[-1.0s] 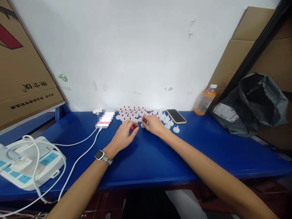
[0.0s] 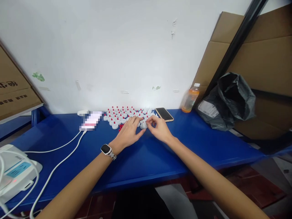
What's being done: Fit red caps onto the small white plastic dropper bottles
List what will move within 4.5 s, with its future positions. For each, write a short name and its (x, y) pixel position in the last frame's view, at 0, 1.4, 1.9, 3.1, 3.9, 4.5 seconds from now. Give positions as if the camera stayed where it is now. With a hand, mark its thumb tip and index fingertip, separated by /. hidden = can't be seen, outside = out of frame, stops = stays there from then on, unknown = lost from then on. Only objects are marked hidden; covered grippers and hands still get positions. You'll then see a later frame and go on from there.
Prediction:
white plastic dropper top: (143, 125) (117, 131) (120, 130) (133, 126) (135, 126) hidden
white plastic dropper top: (162, 128) (162, 128) (162, 128) (162, 128) (152, 129) (120, 134)
small red cap: hidden (124, 124) (122, 125) (133, 123) (135, 123) hidden
left hand: (144, 129)/(145, 122) (123, 133)/(122, 135) (125, 132)/(125, 131) (126, 132)/(127, 128) (155, 133)/(156, 128) (124, 136)/(121, 137)
right hand: (148, 124)/(146, 124) (126, 126)/(126, 127) (125, 125)/(125, 127) (134, 125)/(131, 123) (155, 128)/(155, 128) (129, 133)/(128, 134)

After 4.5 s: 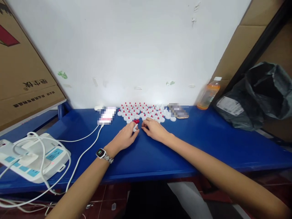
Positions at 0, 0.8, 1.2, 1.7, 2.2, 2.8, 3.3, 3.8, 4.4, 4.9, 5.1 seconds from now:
white plastic dropper top: (136, 128) (145, 123) (146, 124) (145, 125) (150, 122) (154, 120) hidden hidden hidden hidden hidden
white plastic dropper top: hidden hidden hidden hidden hidden (161, 105) (151, 111) (132, 123) (137, 126) (141, 127) (141, 127)
small red cap: hidden (145, 119) (145, 118) (145, 120) (151, 119) (154, 116) hidden hidden hidden hidden hidden
left hand: (139, 130)/(136, 131) (148, 126)/(147, 126) (151, 127)/(149, 120) (150, 129)/(145, 112) (145, 126)/(144, 126) (151, 118)/(151, 120) (152, 117)/(151, 109) (135, 124)/(132, 127) (140, 127)/(138, 129) (144, 129)/(141, 131) (145, 129)/(142, 131)
right hand: (143, 128)/(142, 129) (146, 117)/(150, 122) (146, 117)/(149, 121) (145, 120)/(147, 123) (151, 121)/(150, 121) (161, 104)/(161, 103) (155, 109)/(153, 109) (139, 121)/(139, 120) (142, 119)/(140, 120) (142, 122)/(145, 122) (143, 120)/(146, 121)

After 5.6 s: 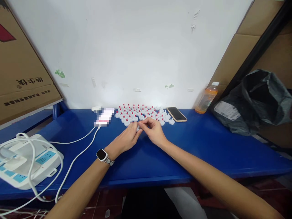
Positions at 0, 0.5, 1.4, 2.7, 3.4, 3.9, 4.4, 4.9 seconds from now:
white plastic dropper top: (139, 128) (145, 123) (150, 122) hidden hidden hidden hidden hidden
white plastic dropper top: hidden hidden (159, 107) (136, 125) (138, 126) (142, 122) hidden hidden
small red cap: (139, 123) (145, 119) hidden hidden hidden hidden hidden hidden
left hand: (142, 130)/(140, 132) (138, 127)/(138, 127) (151, 122)/(150, 124) (139, 129)/(138, 129) (141, 129)/(141, 121) (140, 129)/(140, 127) (153, 125)/(152, 125) (158, 128)/(158, 129)
right hand: (139, 124)/(140, 125) (147, 119)/(146, 121) (160, 106)/(160, 106) (140, 119)/(140, 123) (141, 120)/(141, 124) (145, 118)/(143, 115) (159, 119)/(159, 117) (169, 119)/(169, 114)

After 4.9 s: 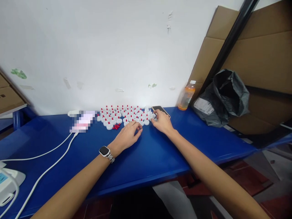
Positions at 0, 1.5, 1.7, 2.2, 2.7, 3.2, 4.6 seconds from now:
white plastic dropper top: (154, 116) (111, 135) (113, 134) (116, 134) (114, 133) (126, 130) hidden
small red cap: hidden hidden (118, 125) (118, 129) (114, 128) (126, 125) hidden
left hand: (141, 129)/(142, 130) (114, 137)/(111, 140) (115, 136)/(112, 139) (120, 135)/(118, 137) (120, 135)/(120, 132) (108, 132)/(107, 134) (128, 133)/(130, 131)
right hand: (152, 119)/(153, 114) (118, 128)/(119, 128) (120, 125)/(120, 126) (116, 129)/(119, 130) (114, 127)/(120, 130) (128, 127)/(127, 127) (130, 123)/(131, 125)

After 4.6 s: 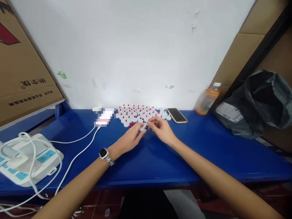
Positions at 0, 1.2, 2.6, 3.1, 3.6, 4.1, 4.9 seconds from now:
white plastic dropper top: (143, 128) (136, 133) (153, 124) hidden hidden hidden hidden
white plastic dropper top: hidden hidden hidden (171, 114) (171, 112) (166, 128) (127, 134)
small red cap: (148, 123) (138, 128) (153, 121) hidden hidden hidden hidden
left hand: (146, 131)/(147, 130) (139, 135)/(140, 135) (145, 130)/(143, 132) (156, 127)/(152, 131) (158, 125)/(155, 129) (156, 130)/(157, 126) (135, 134)/(136, 132)
right hand: (149, 123)/(149, 124) (137, 125)/(141, 128) (152, 124)/(152, 122) (166, 115)/(165, 114) (166, 116)/(166, 115) (155, 123)/(155, 124) (136, 123)/(137, 121)

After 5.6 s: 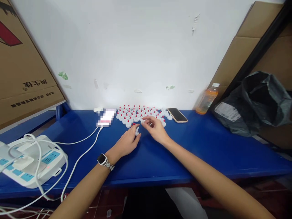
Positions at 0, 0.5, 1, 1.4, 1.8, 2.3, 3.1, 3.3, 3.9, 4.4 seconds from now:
white plastic dropper top: (137, 131) (142, 132) (146, 134) (145, 133) (145, 127) (160, 124) (160, 124) hidden hidden hidden
white plastic dropper top: hidden hidden hidden hidden (171, 118) (172, 115) (143, 131) (131, 132) (133, 132) (135, 131)
small red cap: (142, 120) (143, 127) (147, 129) (146, 128) (144, 123) (160, 120) (160, 120) hidden hidden hidden
left hand: (141, 134)/(141, 126) (143, 134)/(140, 120) (144, 134)/(139, 118) (144, 135)/(139, 119) (140, 135)/(141, 132) (151, 128)/(150, 127) (146, 133)/(146, 132) (135, 135)/(133, 135) (137, 134)/(136, 135) (139, 133)/(140, 130)
right hand: (143, 123)/(142, 121) (140, 127)/(141, 129) (140, 127)/(141, 128) (140, 127)/(141, 125) (142, 124)/(140, 124) (171, 115)/(170, 112) (150, 128)/(146, 126) (137, 128)/(137, 127) (138, 123)/(137, 125) (137, 125)/(139, 129)

